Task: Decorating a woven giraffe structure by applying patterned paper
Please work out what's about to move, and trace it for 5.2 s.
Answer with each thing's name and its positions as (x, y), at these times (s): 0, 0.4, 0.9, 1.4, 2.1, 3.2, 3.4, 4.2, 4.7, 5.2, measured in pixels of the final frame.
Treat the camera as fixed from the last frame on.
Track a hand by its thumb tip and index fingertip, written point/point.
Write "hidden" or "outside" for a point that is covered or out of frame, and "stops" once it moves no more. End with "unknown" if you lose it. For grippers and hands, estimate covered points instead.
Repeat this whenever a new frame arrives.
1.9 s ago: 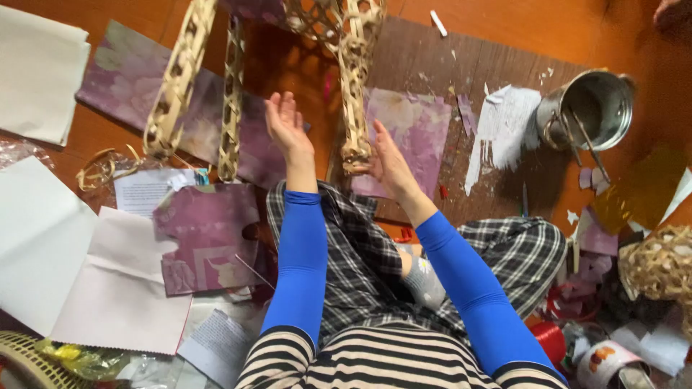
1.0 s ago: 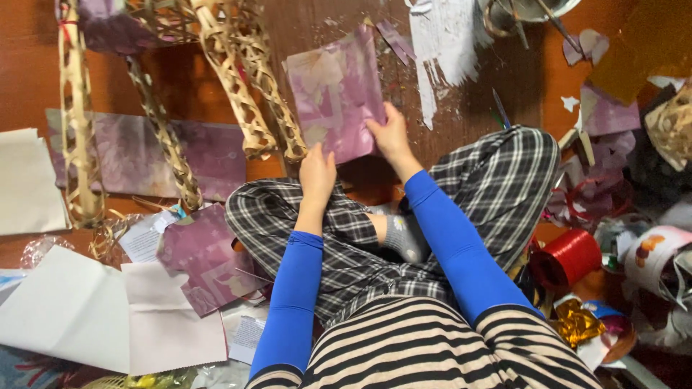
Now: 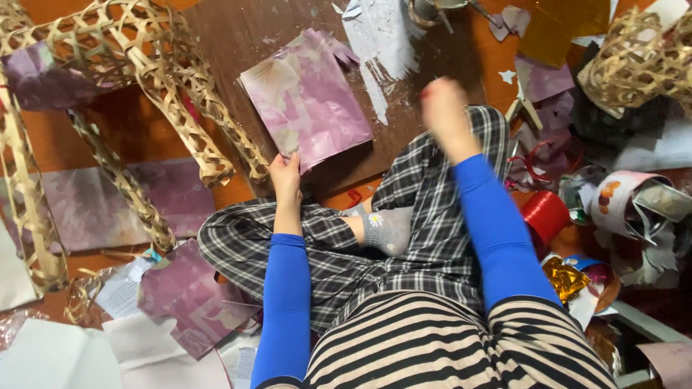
purple floral paper sheet: (307, 99) (316, 104) (321, 100) (314, 94) (312, 95) (304, 96) (306, 98) (304, 102) stops
pair of glue sticks: (465, 13) (465, 13) (465, 13) outside (428, 10) (415, 16) (411, 25) (396, 97) (317, 91) (297, 164)
small red scrap: (426, 94) (563, 104) hidden hidden hidden hidden hidden hidden hidden hidden
left hand: (295, 153)/(298, 153) (302, 158)/(288, 150) (299, 155)/(293, 151) (294, 153)/(287, 141) (300, 150)/(296, 150) (300, 153)/(304, 138) (301, 155)/(301, 136) (309, 145)/(298, 140) (311, 147)/(300, 144) (294, 137)/(302, 139)
right hand: (431, 97)/(427, 97) (566, 106)/(567, 113) outside (465, 20)/outside (436, 54)/(425, 52) (431, 58)/(422, 49) (428, 59)/(418, 54) (416, 89)/(404, 81) (367, 122)/(352, 96) (364, 187)/(339, 167)

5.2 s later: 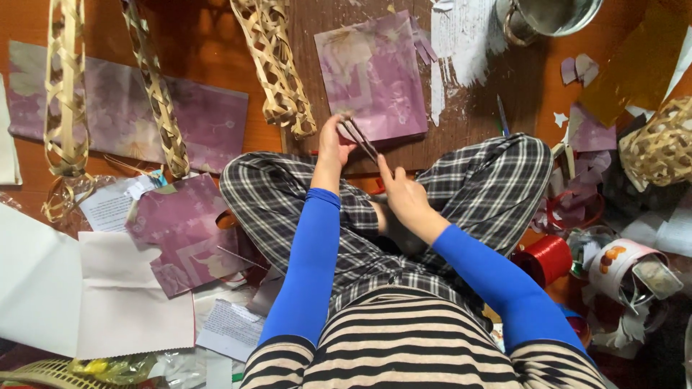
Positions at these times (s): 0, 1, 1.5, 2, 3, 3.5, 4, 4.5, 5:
woven bamboo giraffe frame: (162, 22) (162, 22) (162, 22) (162, 22) (162, 22) (162, 22) outside outside outside
purple floral paper sheet: (371, 78) (362, 75) (373, 74) (367, 79) (382, 68) (453, 85) (362, 170) (343, 89) (354, 79)
pair of glue sticks: (360, 138) (391, 49) (341, 69) (420, 108) (549, 33) stops
left hand: (341, 111)/(344, 116) (341, 120)/(339, 118) (342, 122)/(341, 120) (338, 120)/(335, 119) (357, 106)/(365, 108) (356, 107)/(356, 95) (308, 76)/(315, 87) (291, 81)/(292, 74) (305, 75)/(307, 73)
right hand: (395, 183)/(380, 156) (409, 99)/(403, 64) (368, 112)/(357, 86) (438, 158)/(436, 125) (378, 116)/(372, 115) (457, 114)/(440, 120) (360, 119)/(351, 111) outside outside

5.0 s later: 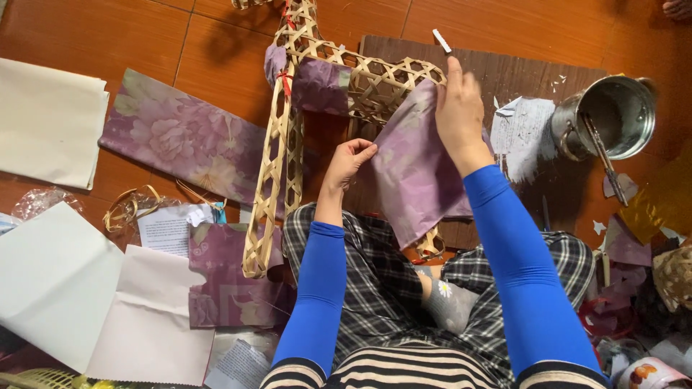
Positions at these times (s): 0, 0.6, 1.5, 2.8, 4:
woven bamboo giraffe frame: (355, 86) (355, 86) (317, 101) (317, 94) (321, 97)
purple floral paper sheet: (419, 162) (404, 160) (381, 159) (386, 163) (391, 163)
left hand: (375, 150)/(377, 148) (373, 144)/(370, 142) (387, 166)/(366, 143) (401, 174)/(375, 147) (374, 156)/(378, 152)
right hand: (442, 85)/(449, 59) (387, 145)/(432, 110) (380, 137)/(393, 134) (420, 197)/(422, 194) (386, 163)/(391, 155)

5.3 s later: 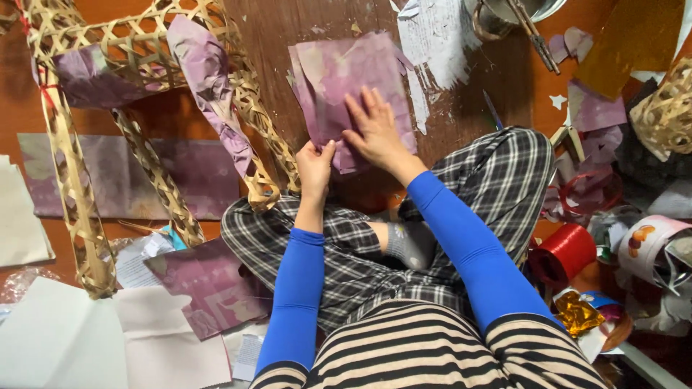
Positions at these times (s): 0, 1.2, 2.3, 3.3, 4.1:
purple floral paper sheet: (351, 99) (348, 102) (349, 96) (349, 101) (351, 82)
pair of glue sticks: (534, 35) (453, 64) (334, 153) (397, 81) (344, 160)
left hand: (336, 142)/(332, 143) (333, 144)/(314, 138) (328, 138)/(311, 132) (316, 135)/(314, 136) (319, 125)/(324, 125)
right hand: (346, 131)/(345, 95) (467, 119)/(460, 101) (385, 186)/(364, 159) (409, 120)/(402, 90) (379, 194)/(368, 171)

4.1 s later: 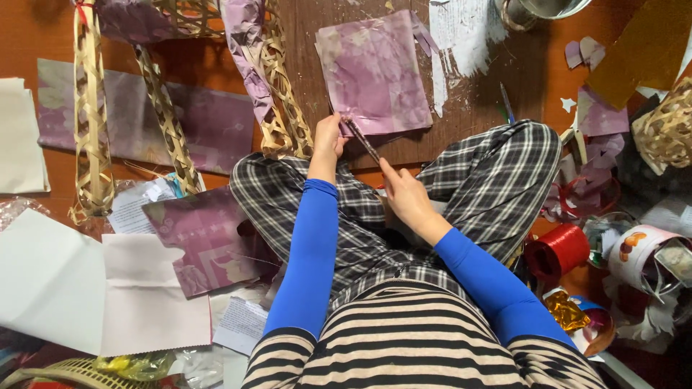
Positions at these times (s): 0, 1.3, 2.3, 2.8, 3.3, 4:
woven bamboo giraffe frame: (178, 15) (178, 15) (178, 15) (178, 15) (156, 3) outside
purple floral paper sheet: (249, 52) (249, 52) (249, 52) (249, 52) (249, 52) outside
purple floral paper sheet: (373, 73) (369, 67) (358, 61) outside (497, 89) (451, 217)
pair of glue sticks: (363, 140) outside (516, 37) stops
left hand: (334, 111)/(338, 113) (349, 110)/(347, 114) (365, 120)/(346, 102) (349, 123)/(344, 100) (75, 186)/(66, 186) (308, 72)/(317, 55)
right hand: (387, 184)/(380, 160) (543, 33)/(543, 24) (366, 105)/(362, 101) outside (578, 90)/(585, 98) (501, 218)/(498, 206)

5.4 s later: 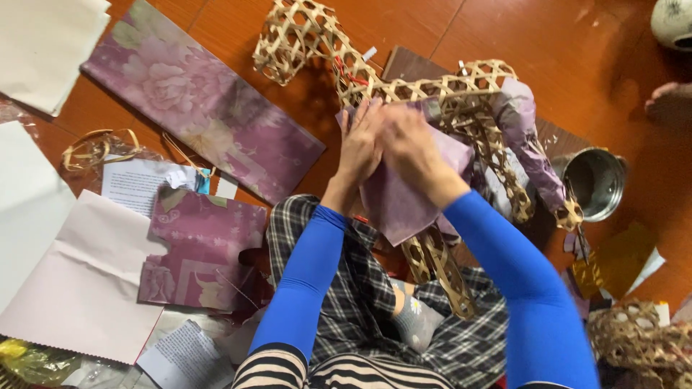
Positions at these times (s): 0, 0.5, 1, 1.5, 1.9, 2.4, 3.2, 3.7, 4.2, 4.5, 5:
woven bamboo giraffe frame: (435, 103) (435, 110) (435, 103) (437, 102) (426, 97) (421, 94) (423, 83) (429, 76) (430, 76) (428, 73) (422, 74)
purple floral paper sheet: (528, 140) (524, 148) (518, 151) (523, 144) (517, 140) (516, 152) (505, 123) (510, 120) (513, 120) (510, 118) (510, 114)
purple floral paper sheet: (409, 178) (403, 187) (380, 174) (383, 146) (389, 158) (375, 169) (376, 128) (383, 124) (381, 108) (373, 102) (374, 105)
left hand: (387, 126)/(386, 109) (384, 136)/(387, 112) (375, 129)/(361, 111) (396, 135)/(374, 105) (387, 133)/(371, 105) (385, 134)/(367, 103) (379, 163)/(382, 159) (378, 140)/(362, 128) (397, 118)/(399, 128) (384, 109)/(395, 129) (386, 108)/(399, 123)
right hand: (381, 133)/(374, 121) (374, 171)/(388, 139) (374, 169)/(377, 138) (397, 197)/(401, 146) (415, 255)/(399, 211) (403, 183)/(368, 181) (370, 158)/(371, 124) (393, 173)/(399, 149) (395, 111)/(389, 96) (386, 83)/(369, 64) (372, 70)/(370, 65)

